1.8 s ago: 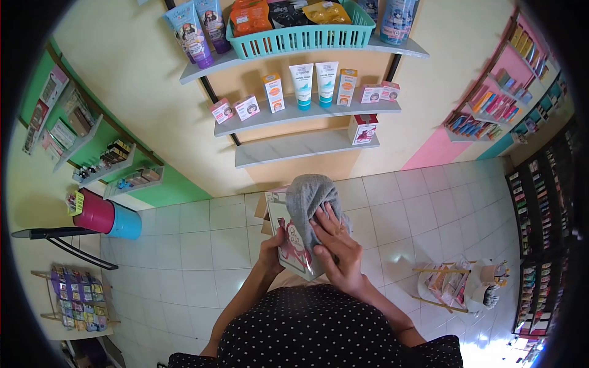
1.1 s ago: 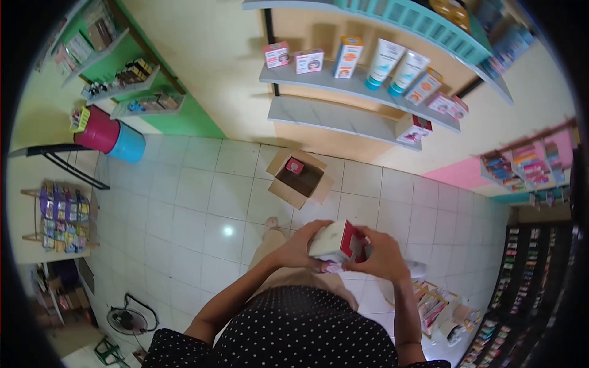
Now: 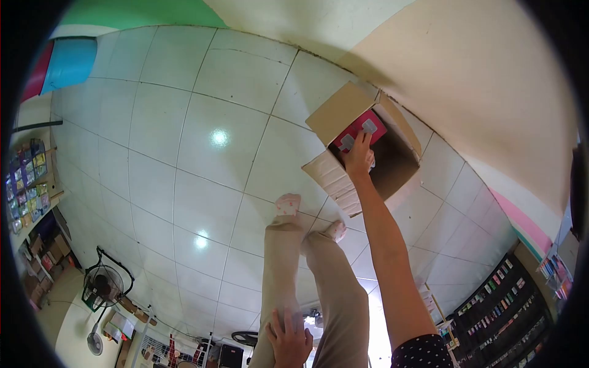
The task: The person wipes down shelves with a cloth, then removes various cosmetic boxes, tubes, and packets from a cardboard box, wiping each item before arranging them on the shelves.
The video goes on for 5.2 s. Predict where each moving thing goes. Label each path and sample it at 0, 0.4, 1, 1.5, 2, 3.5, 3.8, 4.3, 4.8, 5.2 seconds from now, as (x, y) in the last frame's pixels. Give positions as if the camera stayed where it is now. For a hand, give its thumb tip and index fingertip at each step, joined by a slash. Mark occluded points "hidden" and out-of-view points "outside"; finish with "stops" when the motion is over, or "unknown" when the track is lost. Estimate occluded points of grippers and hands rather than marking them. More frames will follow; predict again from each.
grey cloth: (368, 162) (368, 159) (520, 331) (558, 274) hidden hidden hidden (422, 295) (373, 162) (387, 201)
white box with red top: hidden hidden hidden (565, 254) hidden hidden hidden (442, 258) (389, 147) (385, 152)
left hand: (306, 331)/(298, 316) (304, 333)/(297, 317) (291, 357)/(286, 340) (293, 364)/(290, 348) unknown
right hand: (342, 154)/(359, 134) (343, 153)/(359, 132) (523, 328)/(533, 323) unknown

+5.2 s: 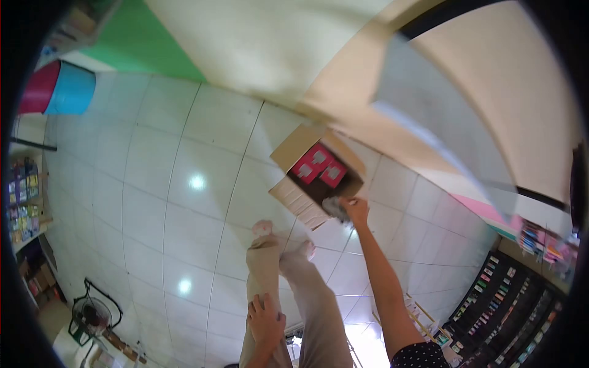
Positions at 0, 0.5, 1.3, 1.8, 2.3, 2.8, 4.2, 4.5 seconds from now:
grey cloth: (337, 209) (491, 206) (424, 80) (417, 72) (492, 196) (493, 207) hidden hidden
left hand: (279, 315)/(265, 296) (389, 158)/(340, 110) (415, 102)/(375, 63) (419, 115)/(381, 66) (427, 119)/(389, 64) (433, 124)/(388, 63) unknown
right hand: (339, 200)/(347, 201) (517, 198)/(515, 196) (424, 113)/(434, 80) (416, 105)/(425, 73) (502, 188)/(509, 173) (505, 198)/(510, 189) unknown

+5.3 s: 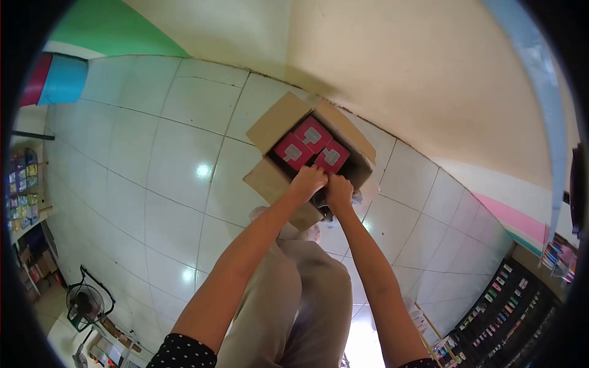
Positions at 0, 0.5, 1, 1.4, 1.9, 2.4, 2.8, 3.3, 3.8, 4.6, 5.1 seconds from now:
grey cloth: (326, 202) (338, 217) hidden hidden hidden (329, 224) (323, 211) outside hidden (325, 220) (352, 240)
orange, white and blue carton: (402, 181) (329, 184) stops
orange, white and blue carton: hidden hidden hidden hidden hidden hidden hidden hidden hidden (325, 193) (317, 171)
right hand: (327, 185)/(330, 181) (346, 211)/(353, 200) unknown

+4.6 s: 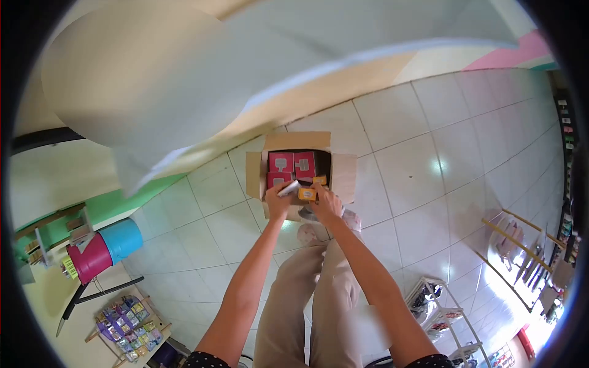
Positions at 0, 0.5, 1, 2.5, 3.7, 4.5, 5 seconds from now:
grey cloth: (310, 213) (327, 216) hidden (345, 261) hidden hidden hidden
orange, white and blue carton: (307, 194) (300, 181) (300, 181) (300, 181) hidden hidden hidden
left hand: (294, 192)/(291, 182) (286, 210)/(272, 194) unknown
right hand: (309, 201)/(313, 187) (330, 206)/(338, 188) unknown

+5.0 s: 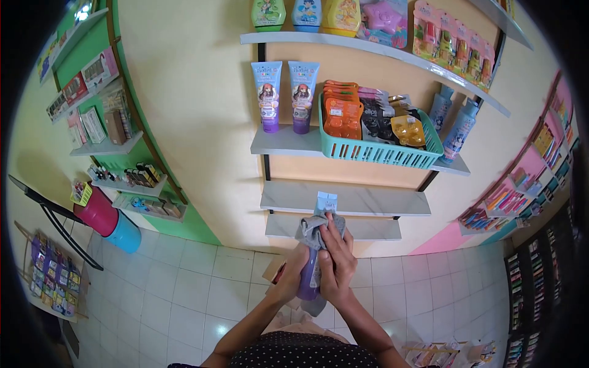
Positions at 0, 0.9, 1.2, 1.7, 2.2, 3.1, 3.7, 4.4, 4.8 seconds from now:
grey cloth: (318, 230) (358, 296) (357, 293) (357, 294) (304, 248) (359, 284) (357, 279) (333, 244) (335, 224)
blue and purple cartoon tube: (316, 248) (280, 176) stops
blue and purple cartoon tube: (268, 96) (268, 96) (268, 96) (227, 112) (302, 230) (314, 182) stops
blue and purple cartoon tube: (302, 97) (302, 97) (302, 97) (302, 97) (302, 97) (302, 97) (302, 95) (325, 243) (314, 256)
left hand: (302, 246)/(315, 232) (293, 183)/(273, 172) (278, 176)/(241, 170) (247, 118)/(229, 110) (290, 241)/(289, 225) (315, 189)/(311, 181) (308, 101)/(290, 90) (309, 249)/(316, 241) (305, 256)/(308, 244)
right hand: (320, 251)/(320, 229) (373, 279)/(372, 269) (374, 275)/(373, 266) (374, 270)/(367, 261) (309, 268)/(303, 255) (369, 281)/(367, 274) (368, 272)/(366, 265) (328, 277)/(328, 260) (327, 262)/(324, 241)

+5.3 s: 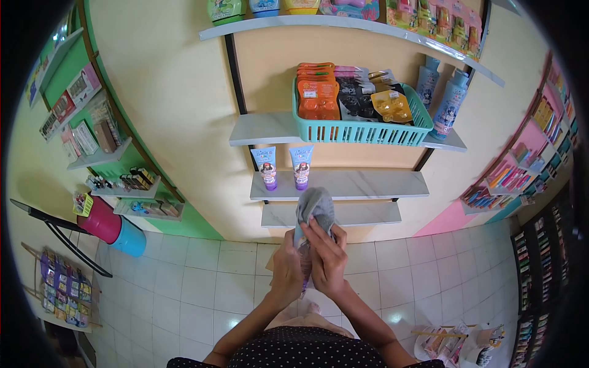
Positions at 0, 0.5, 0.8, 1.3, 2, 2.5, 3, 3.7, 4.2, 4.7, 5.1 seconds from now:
grey cloth: (315, 208) (306, 251) (319, 287) (335, 290) (333, 286) (324, 274) (279, 247) (312, 256) (317, 256) (336, 279) (312, 225)
blue and purple cartoon tube: (266, 167) (266, 167) (266, 167) (266, 167) (266, 167) (264, 186) (238, 169) (237, 95) stops
blue and purple cartoon tube: (301, 167) (301, 167) (301, 167) (301, 167) (301, 167) (301, 167) (301, 167) (301, 167) (301, 167) (298, 170) (298, 206)
blue and purple cartoon tube: (303, 253) (296, 225) (232, 107) (240, 87) (238, 60) stops
left hand: (292, 245)/(301, 233) (287, 225)/(293, 220) (240, 103)/(241, 100) (245, 85)/(244, 77) (236, 163)/(217, 159) (281, 203)/(270, 197) (235, 186)/(238, 174) (236, 105)/(237, 103) (223, 127)/(207, 122) (307, 178)/(299, 169) (306, 237)/(301, 222)
right hand: (312, 247)/(305, 227) (310, 273)/(298, 260) (330, 285)/(322, 272) (345, 290)/(339, 276) (346, 287)/(340, 273) (337, 267)/(335, 249) (293, 244)/(283, 231) (328, 254)/(317, 240) (334, 258)/(325, 245) (355, 273)/(351, 252) (301, 257)/(293, 239)

